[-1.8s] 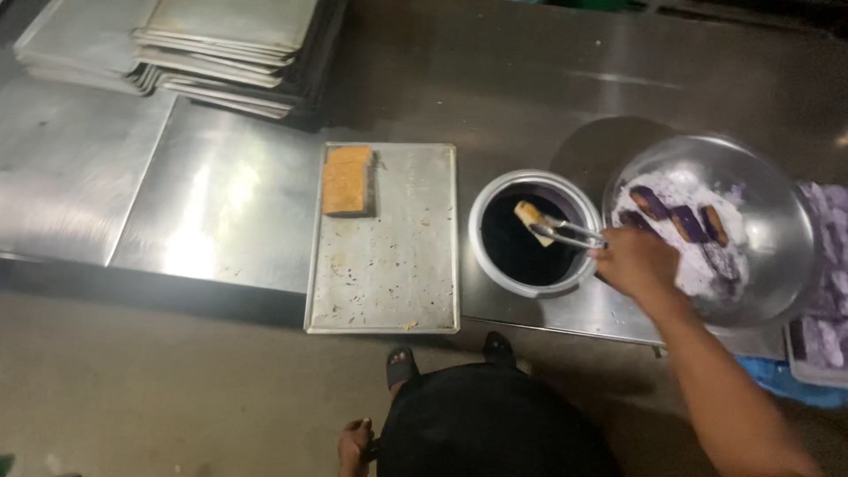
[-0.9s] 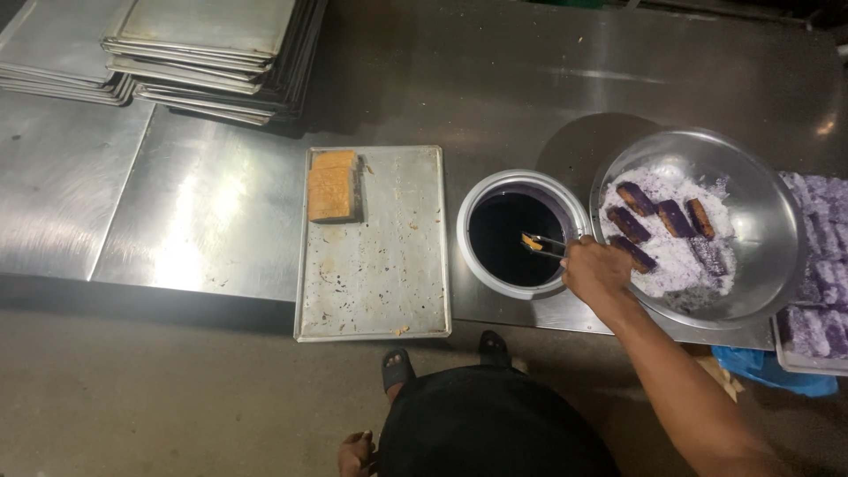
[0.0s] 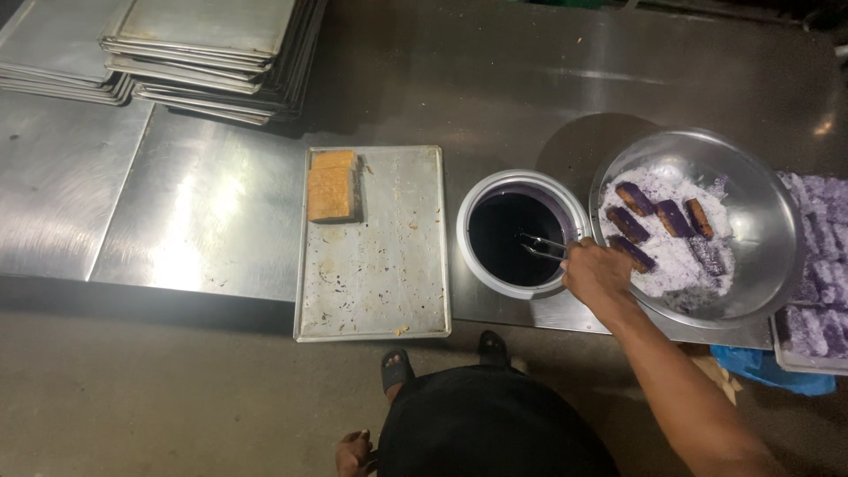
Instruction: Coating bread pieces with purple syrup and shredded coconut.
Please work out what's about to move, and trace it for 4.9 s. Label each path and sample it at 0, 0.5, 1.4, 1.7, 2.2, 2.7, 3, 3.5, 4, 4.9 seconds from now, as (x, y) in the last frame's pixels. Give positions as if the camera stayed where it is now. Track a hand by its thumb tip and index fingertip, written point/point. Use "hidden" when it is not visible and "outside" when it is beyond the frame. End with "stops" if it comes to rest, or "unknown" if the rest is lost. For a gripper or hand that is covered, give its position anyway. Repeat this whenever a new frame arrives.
metal tongs: (547, 248) (545, 246) (572, 227) (566, 236) (567, 253) (706, 254) (672, 216) (381, 207) (352, 211) (380, 202)
bread piece: hidden hidden (539, 190) (533, 199) (533, 221) (671, 240) (674, 242) stops
left hand: (364, 430)/(366, 436) (366, 428)/(366, 435) (370, 420)/(370, 425) (371, 419)/(370, 426) (371, 418)/(369, 425) (372, 409)/(370, 419) (369, 408)/(369, 413) (369, 455)/(373, 461) (376, 474)/outside (355, 329)/(357, 323)
right hand: (564, 266)/(575, 263) (564, 267)/(575, 261) (581, 259)/(596, 243) (580, 265)/(595, 249) (584, 285)/(598, 266) (708, 286)/(730, 282) (682, 254)/(709, 239) (408, 219)/(408, 206) (382, 216)/(378, 205) (404, 213)/(410, 205)

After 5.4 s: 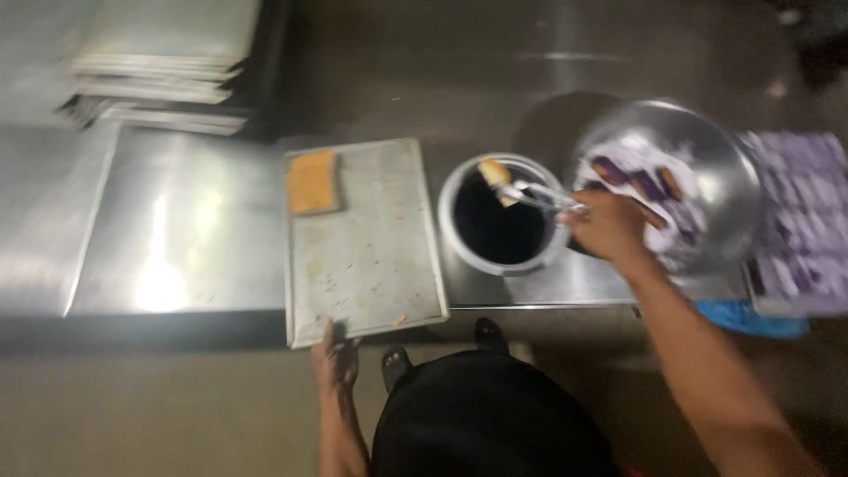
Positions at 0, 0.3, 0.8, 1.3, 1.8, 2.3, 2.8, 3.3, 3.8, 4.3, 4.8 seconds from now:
metal tongs: (541, 197) (537, 227) (530, 228) (525, 231) (526, 231) (523, 233) (527, 235) (532, 237) (560, 235) (696, 260) (592, 213)
bread piece: (500, 182) (502, 215) (509, 224) (504, 224) (500, 224) (495, 224) (489, 212) (494, 211) (527, 202) (659, 242) (665, 244)
left hand: (343, 322)/(349, 330) (333, 336)/(337, 330) (343, 384)/(355, 393) (378, 432)/(372, 449) (372, 418)/(367, 430) (375, 418)/(371, 431) (377, 414)/(376, 427) (378, 404)/(374, 417) (380, 400)/(377, 417) (382, 398)/(380, 414) (376, 415)/(375, 429)
right hand: (559, 218)/(569, 199) (551, 245)/(561, 237) (553, 246)/(553, 241) (550, 254)/(552, 242) (551, 254)/(554, 245) (545, 253)/(553, 245) (544, 257)/(552, 237) (546, 262)/(556, 243) (572, 265)/(581, 251) (706, 295)/(730, 280) (601, 249)/(624, 220)

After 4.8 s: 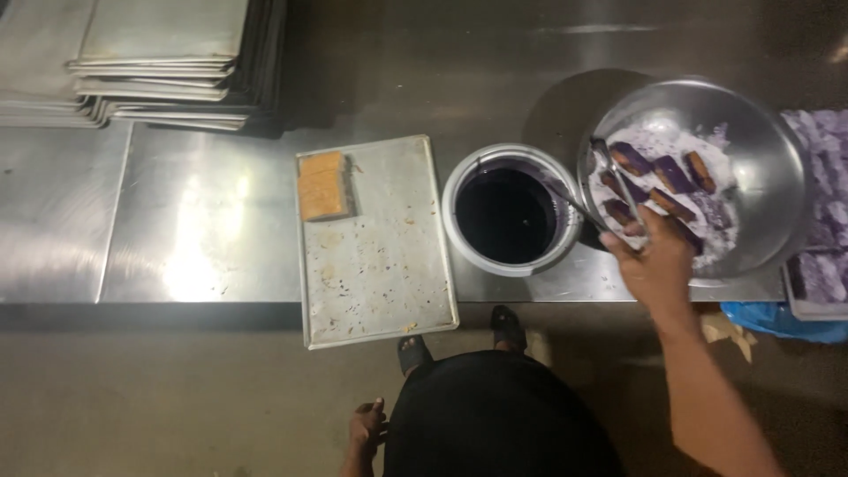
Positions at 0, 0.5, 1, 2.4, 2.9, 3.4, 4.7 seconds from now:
metal tongs: (599, 199) (410, 257) (416, 267) (409, 281) stops
large steel mixing bowl: (694, 180) (694, 180) (694, 180) (697, 187) (686, 177) (694, 216) (665, 221)
bread piece: (672, 205) (672, 205) (672, 205) (707, 170) hidden hidden hidden
bread piece: (688, 237) (688, 237) (688, 237) (698, 202) (680, 212) hidden hidden
bread piece: (631, 159) (631, 159) (631, 159) (630, 140) hidden hidden hidden
bread piece: (673, 175) (673, 175) (673, 175) (719, 145) (699, 177) hidden hidden
bread piece: (700, 172) (700, 172) (700, 172) (741, 138) (716, 169) (725, 168) hidden
bread piece: (623, 187) (623, 187) (623, 187) (659, 159) (640, 193) hidden hidden
bread piece: (623, 215) (623, 215) (623, 215) (654, 185) (637, 213) hidden hidden
right hand: (609, 236)/(636, 205) (422, 287)/(440, 245) (430, 311)/(448, 261) (687, 279)/(684, 275) (681, 293)/(675, 294) (685, 312)/(682, 312) (694, 180)/(703, 171)

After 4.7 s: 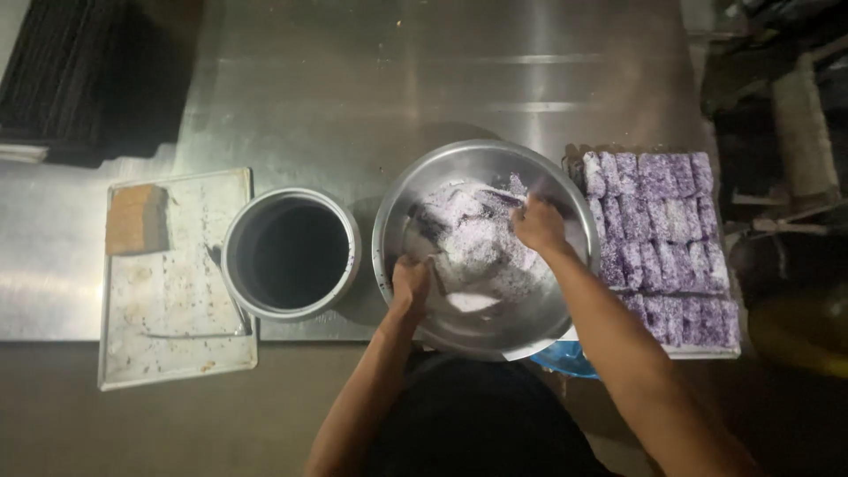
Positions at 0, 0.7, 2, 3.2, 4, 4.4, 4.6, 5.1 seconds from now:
large steel mixing bowl: (486, 249) (485, 253) (481, 244) (500, 250) (514, 248) (512, 250) (512, 250) (501, 245)
left hand: (431, 258)/(429, 262) (431, 261)/(425, 258) (449, 284)/(444, 272) (458, 293)/(454, 285) (476, 300)/(470, 285) (472, 300)/(466, 280) (472, 299)/(468, 281) (463, 295)/(460, 285)
right hand: (511, 209)/(525, 197) (509, 213)/(516, 198) (499, 205)/(500, 184) (662, 217)/(679, 209) (661, 205)/(673, 197) (498, 231)/(503, 212) (498, 235)/(504, 225) (517, 216)/(520, 205)

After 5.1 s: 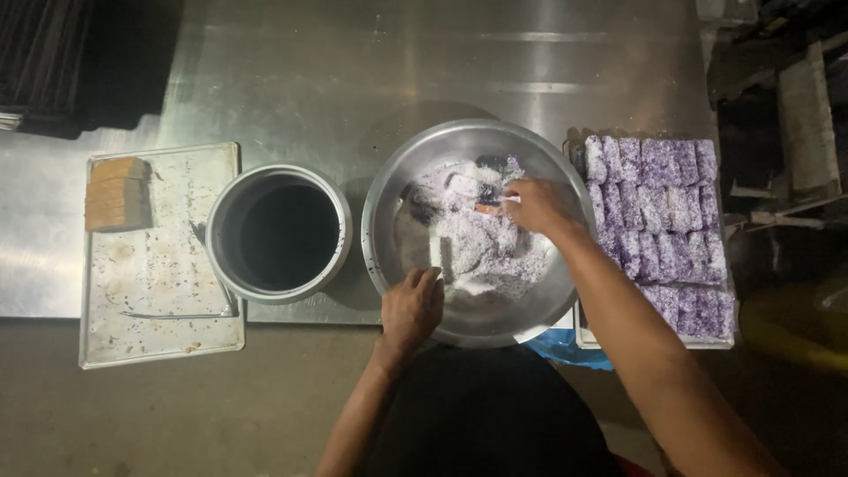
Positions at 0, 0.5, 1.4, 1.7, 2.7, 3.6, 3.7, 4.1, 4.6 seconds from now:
right hand: (502, 204)/(505, 192) (494, 217)/(493, 192) (497, 215)/(505, 203) (509, 223)/(504, 204) (635, 192)/(656, 178) (574, 213)/(579, 199) (527, 238)/(539, 225) (494, 254)/(514, 236) (515, 239)/(531, 219)

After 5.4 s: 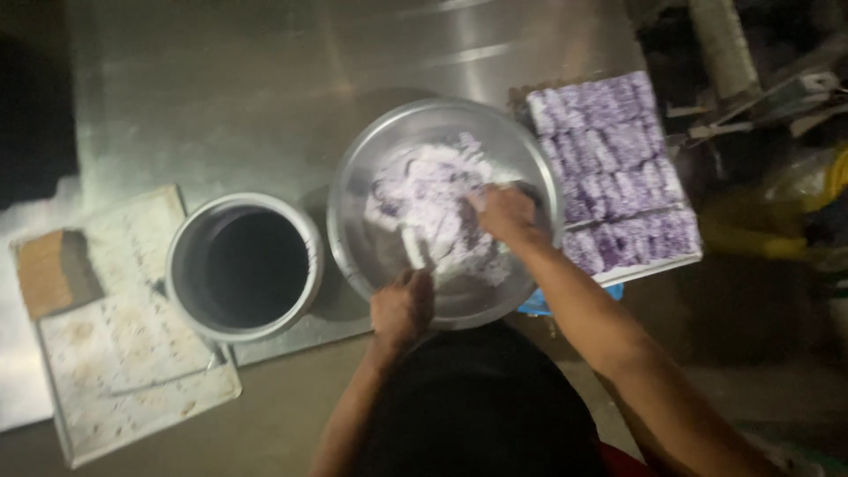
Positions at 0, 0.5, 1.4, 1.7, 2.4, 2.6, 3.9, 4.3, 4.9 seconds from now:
large steel mixing bowl: (445, 213) (451, 225) (452, 229) (456, 224) (457, 222) (455, 219) (445, 230) (450, 223) (456, 215)
right hand: (471, 204)/(487, 198) (534, 175)/(539, 160) (624, 154)/(628, 141) (561, 137)/(562, 119) (435, 208)/(434, 189) (448, 197)/(442, 170) (636, 142)/(643, 132) (633, 142)/(639, 133) (434, 248)/(399, 251)

